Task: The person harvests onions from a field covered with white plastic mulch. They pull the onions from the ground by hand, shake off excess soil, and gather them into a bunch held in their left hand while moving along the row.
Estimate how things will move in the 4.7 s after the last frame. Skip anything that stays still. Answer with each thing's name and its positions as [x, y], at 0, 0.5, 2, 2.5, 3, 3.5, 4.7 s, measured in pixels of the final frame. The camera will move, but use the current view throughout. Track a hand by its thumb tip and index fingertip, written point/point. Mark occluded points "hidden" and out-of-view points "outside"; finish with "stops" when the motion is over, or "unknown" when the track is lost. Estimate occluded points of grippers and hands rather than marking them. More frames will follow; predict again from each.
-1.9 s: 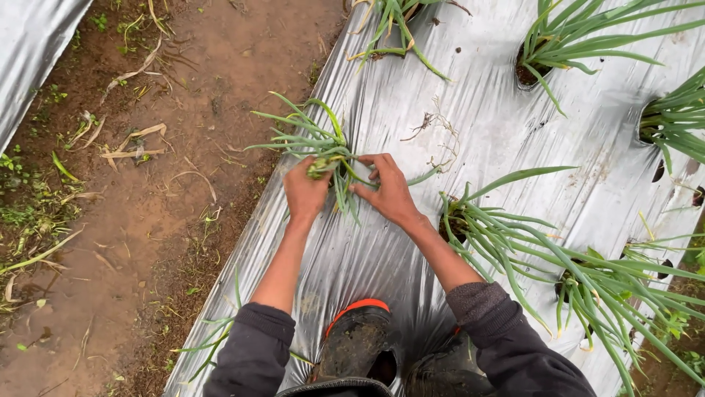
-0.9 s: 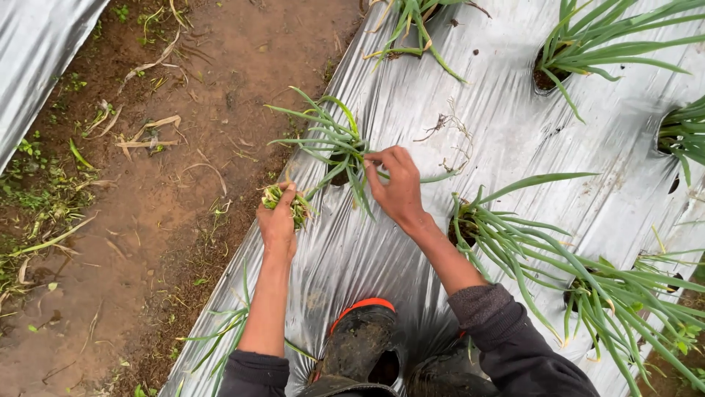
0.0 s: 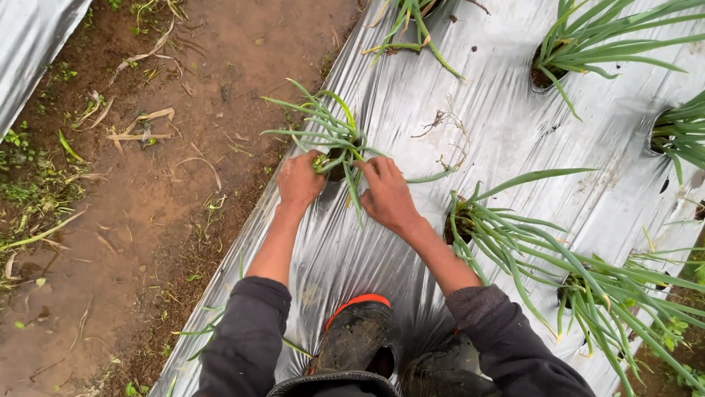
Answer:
bunch of green and yellow weeds and leaf scraps: [319, 163] [317, 166] [311, 202] [226, 217] [231, 193] [233, 182] [233, 182]
left hand: [321, 172]/[325, 160] [338, 167]/[331, 172] [342, 183]/[344, 202] [193, 192]/[221, 209] [208, 169]/[218, 185] [313, 168]/[311, 162] unknown
right hand: [369, 190]/[354, 163] [344, 168]/[349, 169] [360, 209]/[341, 190] [296, 272]/[283, 260] [337, 254]/[330, 248] [459, 231]/[458, 219] [632, 215]/[634, 207]

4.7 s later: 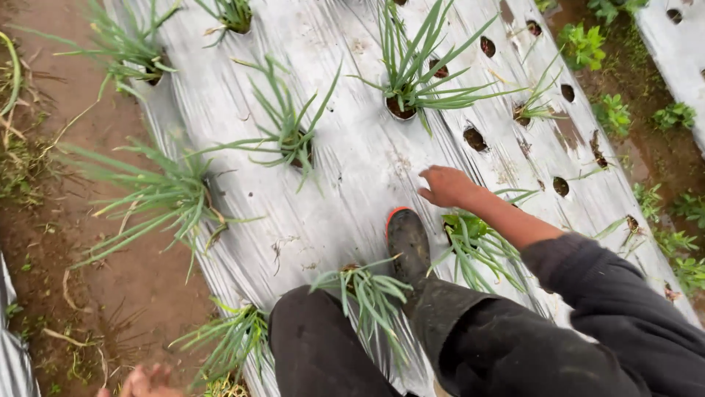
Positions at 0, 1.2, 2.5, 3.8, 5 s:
small bunch of wilted onion leaves: hidden hidden hidden [308, 94] [328, 103]
right hand: [417, 190]/[420, 175] [375, 140]/[372, 142] [296, 127]/[292, 124] [302, 101]/[302, 97] [312, 102]/[325, 112]

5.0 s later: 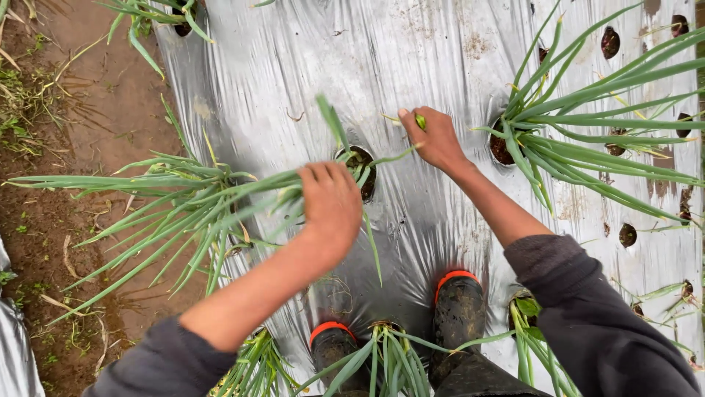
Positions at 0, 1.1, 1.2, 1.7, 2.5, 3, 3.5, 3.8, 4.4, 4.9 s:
left hand: [355, 192]/[336, 165] [325, 174]/[330, 176] [333, 184]/[336, 187] [357, 174]/[352, 173] [357, 181]/[354, 181] [361, 204]/[359, 207] [353, 198]/[346, 202] [343, 194]/[337, 196] [361, 211]/[346, 212] [346, 210]/[340, 220]
right hand: [400, 116]/[412, 131] [407, 201]/[379, 170] [415, 203]/[388, 173] [421, 198]/[395, 161] [426, 196]/[394, 161] [424, 186]/[395, 151] [418, 194]/[394, 163] [395, 239]/[397, 240] [370, 196]/[373, 203] [399, 163]/[397, 172]

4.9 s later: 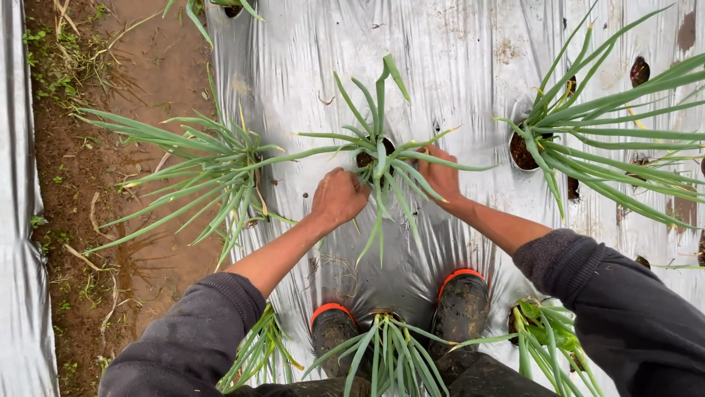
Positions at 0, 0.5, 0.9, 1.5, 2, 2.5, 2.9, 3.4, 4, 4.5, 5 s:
small bunch of wilted onion leaves: hidden hidden hidden [414, 168] [379, 207] [337, 253] [295, 205] [293, 184] [291, 160] [295, 125] [256, 131]
left hand: [362, 191]/[355, 200] [367, 184]/[363, 196] [360, 167]/[360, 183] [362, 178]/[372, 188] [353, 197]/[352, 214] [273, 234]/[279, 225] [261, 234]/[267, 234] stops
right hand: [417, 153]/[415, 163] [384, 184]/[390, 177] [395, 171]/[399, 181] [406, 161]/[410, 169] [403, 201]/[407, 203] [360, 263]/[333, 238] [296, 213]/[299, 201] [277, 175]/[279, 173] [270, 158]/[270, 160] [289, 124]/[287, 136] [261, 148]/[266, 142]

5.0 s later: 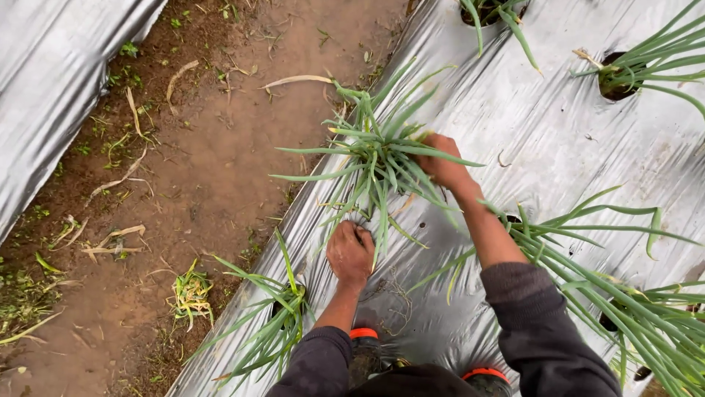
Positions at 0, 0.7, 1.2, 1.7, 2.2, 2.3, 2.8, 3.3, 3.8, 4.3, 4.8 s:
small bunch of wilted onion leaves: [420, 140] [491, 187] [414, 170] [425, 180] [437, 191] [442, 203] [384, 244] [426, 196] [362, 200] [497, 204] [418, 109]
left hand: [358, 229]/[356, 233] [357, 229]/[356, 233] [358, 233]/[356, 237] [358, 231]/[356, 236] [358, 233]/[357, 238] [357, 234]/[356, 239] [366, 234]/[371, 236] [315, 218]/[321, 222] [358, 183]/[359, 175] [395, 165]/[385, 142] [353, 198]/[351, 201]
right hand: [412, 157]/[418, 155] [487, 171]/[475, 173] [400, 170]/[408, 184] [392, 160]/[399, 172] [434, 190]/[420, 203] [435, 204]/[427, 216] [379, 248]/[386, 253] [428, 197]/[433, 187] [366, 204]/[365, 166] [492, 186]/[489, 178] [412, 119]/[407, 121]

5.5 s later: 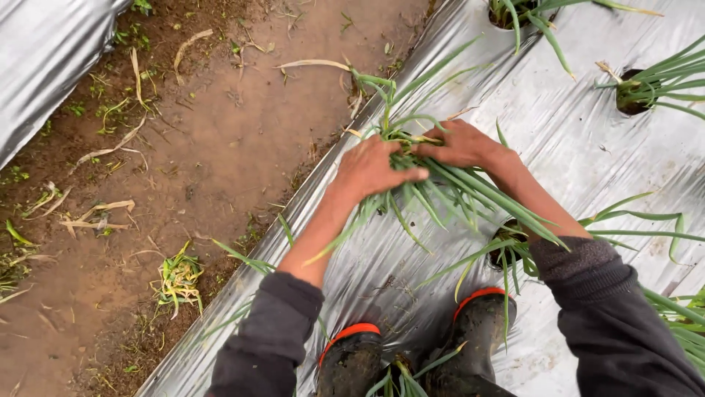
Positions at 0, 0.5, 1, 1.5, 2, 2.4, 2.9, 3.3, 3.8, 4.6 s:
small bunch of wilted onion leaves: [416, 143] [415, 130] [415, 120] [525, 87] [490, 172] [525, 171] [465, 195] [425, 219] [405, 212] [408, 174]
left hand: [425, 173]/[404, 156] [377, 197]/[369, 174] [377, 198]/[365, 179] [308, 145]/[319, 144] [364, 148]/[361, 150] [335, 158]/[337, 177] [332, 209]/[346, 223] [375, 224]/[375, 209] [390, 177]/[382, 180] [367, 168]/[360, 169]
right hand: [416, 150]/[430, 157] [400, 146]/[403, 139] [413, 124]/[413, 120] [506, 91]/[500, 97] [477, 170]/[485, 172] [523, 158]/[505, 179] [466, 200]/[469, 198] [415, 228]/[422, 213] [400, 218]/[398, 216] [400, 178]/[403, 171]

